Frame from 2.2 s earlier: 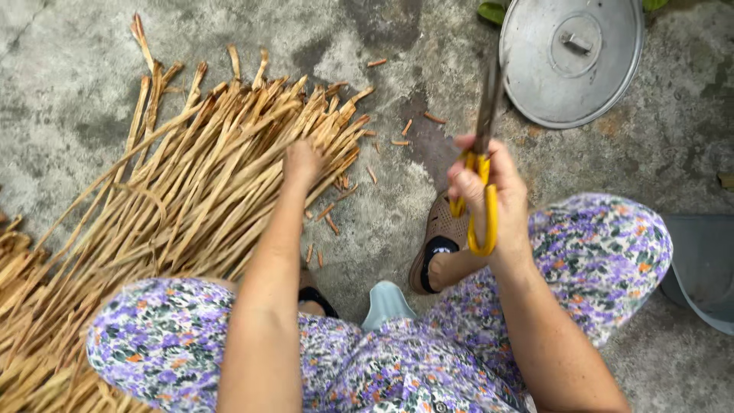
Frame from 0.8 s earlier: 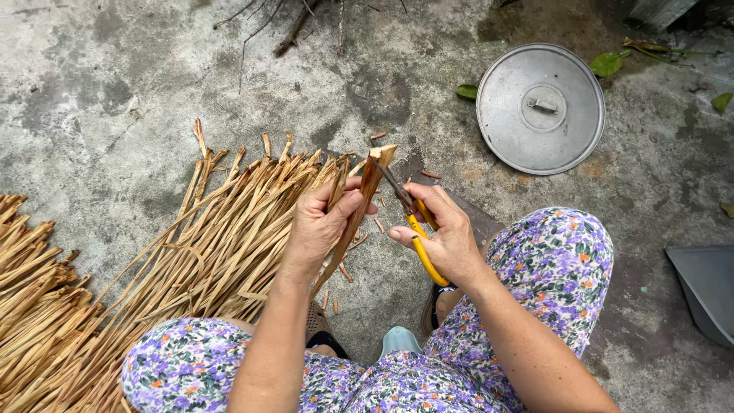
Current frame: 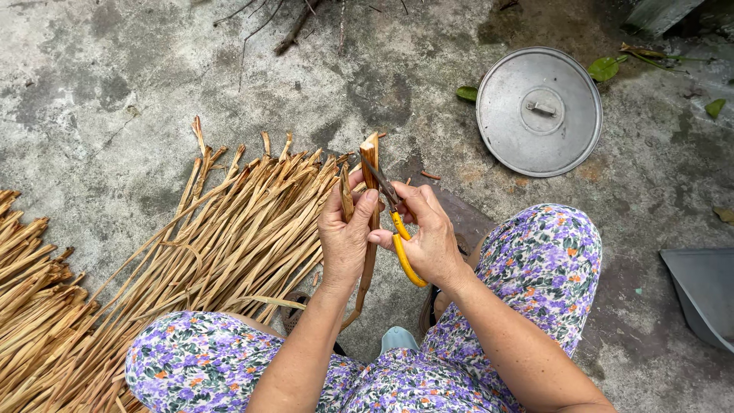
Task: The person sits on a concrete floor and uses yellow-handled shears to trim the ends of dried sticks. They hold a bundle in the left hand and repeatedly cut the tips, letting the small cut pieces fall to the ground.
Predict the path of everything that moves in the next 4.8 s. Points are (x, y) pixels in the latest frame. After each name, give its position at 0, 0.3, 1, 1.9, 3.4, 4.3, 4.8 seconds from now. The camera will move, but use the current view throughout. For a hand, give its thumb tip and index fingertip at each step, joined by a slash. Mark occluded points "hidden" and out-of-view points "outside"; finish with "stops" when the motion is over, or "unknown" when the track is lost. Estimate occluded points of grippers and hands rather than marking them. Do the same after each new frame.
yellow-handled shears: (397, 213) (401, 210) (443, 188) (466, 201) (408, 201) (416, 206) (426, 196)
bundle of dried sticks: (365, 218) (368, 218) (388, 212) (340, 220) (364, 207) (375, 213) (362, 213)
left hand: (372, 196)/(363, 175) (375, 193)/(366, 170) (399, 193)/(398, 173) (352, 217)/(353, 212) (385, 201)/(376, 200) (394, 206)/(384, 195) (384, 207)/(377, 191)
right hand: (368, 241)/(389, 183) (377, 233)/(394, 185) (421, 198)/(427, 175) (444, 219)/(457, 184) (384, 231)/(409, 173) (396, 226)/(400, 187) (410, 207)/(410, 190)

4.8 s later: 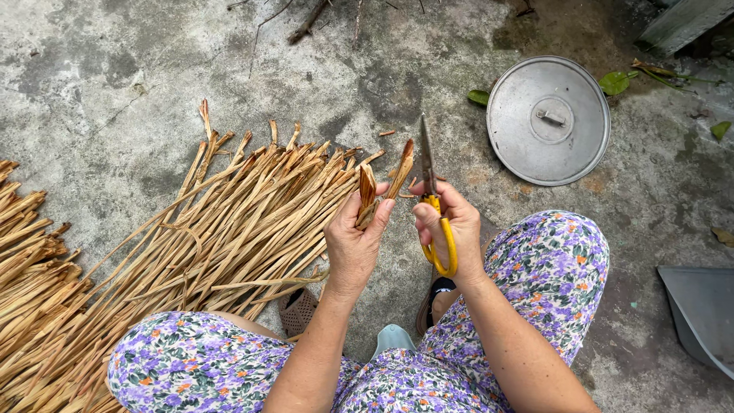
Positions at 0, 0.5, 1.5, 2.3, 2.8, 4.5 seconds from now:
yellow-handled shears: (431, 197) (467, 195) (434, 224) (422, 206) (427, 219) (395, 223)
bundle of dried sticks: (367, 209) (96, 264) (322, 200) (368, 210) (325, 210) (357, 211)
left hand: (389, 205)/(383, 188) (66, 236)/(80, 213) (334, 196)/(327, 193) (390, 211)/(387, 195) (351, 206)/(347, 188) (373, 206)/(366, 194)
right hand: (414, 208)/(416, 191) (465, 200)/(452, 186) (413, 238)/(422, 210) (400, 218)/(415, 182) (404, 240)/(416, 195) (366, 247)/(397, 195)

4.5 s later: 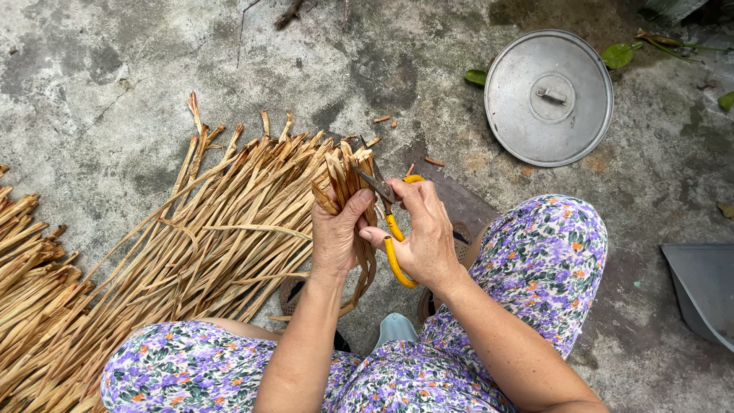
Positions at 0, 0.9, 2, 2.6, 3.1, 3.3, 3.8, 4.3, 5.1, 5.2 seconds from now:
yellow-handled shears: (390, 211) (447, 188) (422, 208) (396, 202) (387, 202) (386, 202) (391, 203) (426, 191) (433, 214) (433, 214)
bundle of dried sticks: (351, 201) (78, 271) (318, 180) (296, 190) (311, 194) (335, 200) (337, 204) (129, 216) (327, 197) (326, 199)
left hand: (367, 195)/(359, 182) (49, 215)/(7, 202) (335, 171)/(322, 168) (323, 183)/(325, 170) (338, 186)/(338, 183) (356, 186)/(358, 187) (357, 186)/(358, 187) (131, 184)/(146, 182) (338, 200)/(327, 187) (337, 205)/(326, 191)
right hand: (362, 237)/(391, 182) (434, 196)/(430, 177) (402, 233)/(420, 191) (376, 231)/(396, 178) (367, 235)/(387, 178) (364, 230)/(390, 174) (371, 221)/(386, 183) (406, 200)/(413, 173) (412, 228)/(426, 196) (412, 230)/(426, 199)

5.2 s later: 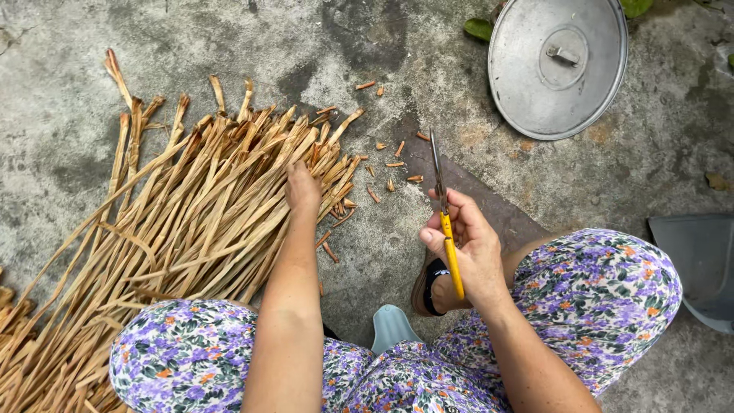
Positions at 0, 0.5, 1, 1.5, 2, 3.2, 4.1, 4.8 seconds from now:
yellow-handled shears: (445, 215) (423, 210) (399, 201) (401, 201) (399, 212) (439, 208) (431, 216) (405, 220)
bundle of dried sticks: (306, 172) (304, 160) (332, 203) (335, 211) (337, 215) (145, 219) (306, 163) (340, 212)
left hand: (319, 178)/(304, 162) (328, 145)/(319, 142) (360, 189)/(355, 180) (361, 200)/(357, 190) (362, 201)/(358, 192) (179, 164)/(165, 158) (326, 148)/(320, 147) (367, 198)/(360, 182)
right hand: (422, 235)/(436, 194) (396, 232)/(421, 183) (370, 227)/(402, 168) (376, 216)/(385, 182) (366, 235)/(392, 184) (420, 214)/(418, 194) (403, 233)/(421, 199) (371, 242)/(400, 185)

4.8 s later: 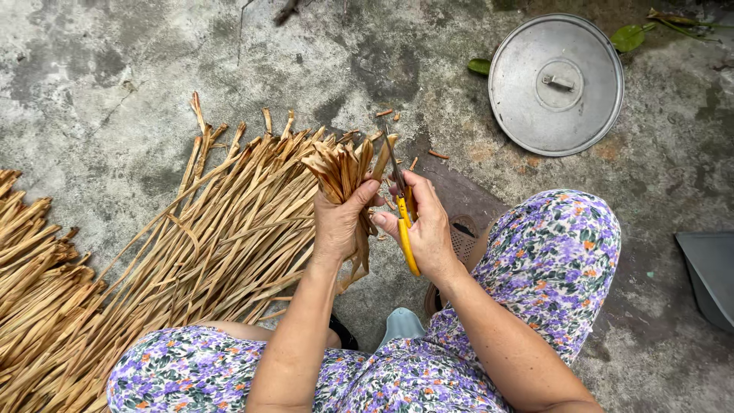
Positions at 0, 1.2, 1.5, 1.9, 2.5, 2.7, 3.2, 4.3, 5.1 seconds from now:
yellow-handled shears: (403, 201) (422, 191) (419, 211) (423, 210) (402, 199) (390, 195) (381, 206) (382, 204) (387, 207)
bundle of dried sticks: (351, 197) (70, 268) (273, 194) (319, 199) (308, 176) (312, 184) (322, 202) (345, 204) (330, 212)
left hand: (373, 185)/(368, 174) (74, 211)/(38, 210) (309, 165)/(303, 168) (332, 197)/(322, 197) (324, 158)/(321, 148) (335, 172)/(330, 159) (334, 194)/(336, 181) (360, 193)/(358, 181) (351, 200)/(350, 189)
right hand: (373, 217)/(399, 173) (406, 201)/(415, 174) (402, 223)/(410, 193) (408, 235)/(426, 200) (385, 224)/(408, 186) (372, 220)/(395, 180) (364, 234)/(383, 178) (365, 221)/(384, 183) (365, 223)/(378, 190)

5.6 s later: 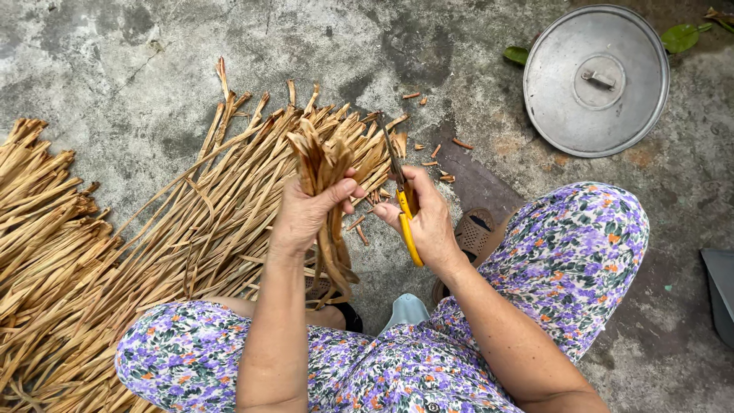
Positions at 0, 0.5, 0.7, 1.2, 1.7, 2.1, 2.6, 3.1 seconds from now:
yellow-handled shears: (403, 193) (433, 175) (437, 175) (446, 177) (443, 203) (439, 197) (421, 181) (411, 183)
bundle of dried sticks: (325, 195) (294, 192) (75, 224) (269, 162) (353, 174) (356, 157) (363, 180) (368, 185)
left hand: (349, 184)/(351, 172) (311, 166)/(303, 144) (77, 174)/(38, 164) (300, 136)/(298, 136) (364, 176)/(353, 166) (378, 142)/(376, 141) (379, 173)/(383, 162) (389, 176)/(390, 164)
right hand: (375, 209)/(394, 179) (418, 178)/(420, 166) (421, 181)/(422, 168) (421, 196)/(441, 162) (443, 218)/(448, 195) (420, 211)/(441, 186) (400, 195)/(425, 157) (392, 197)/(411, 163)

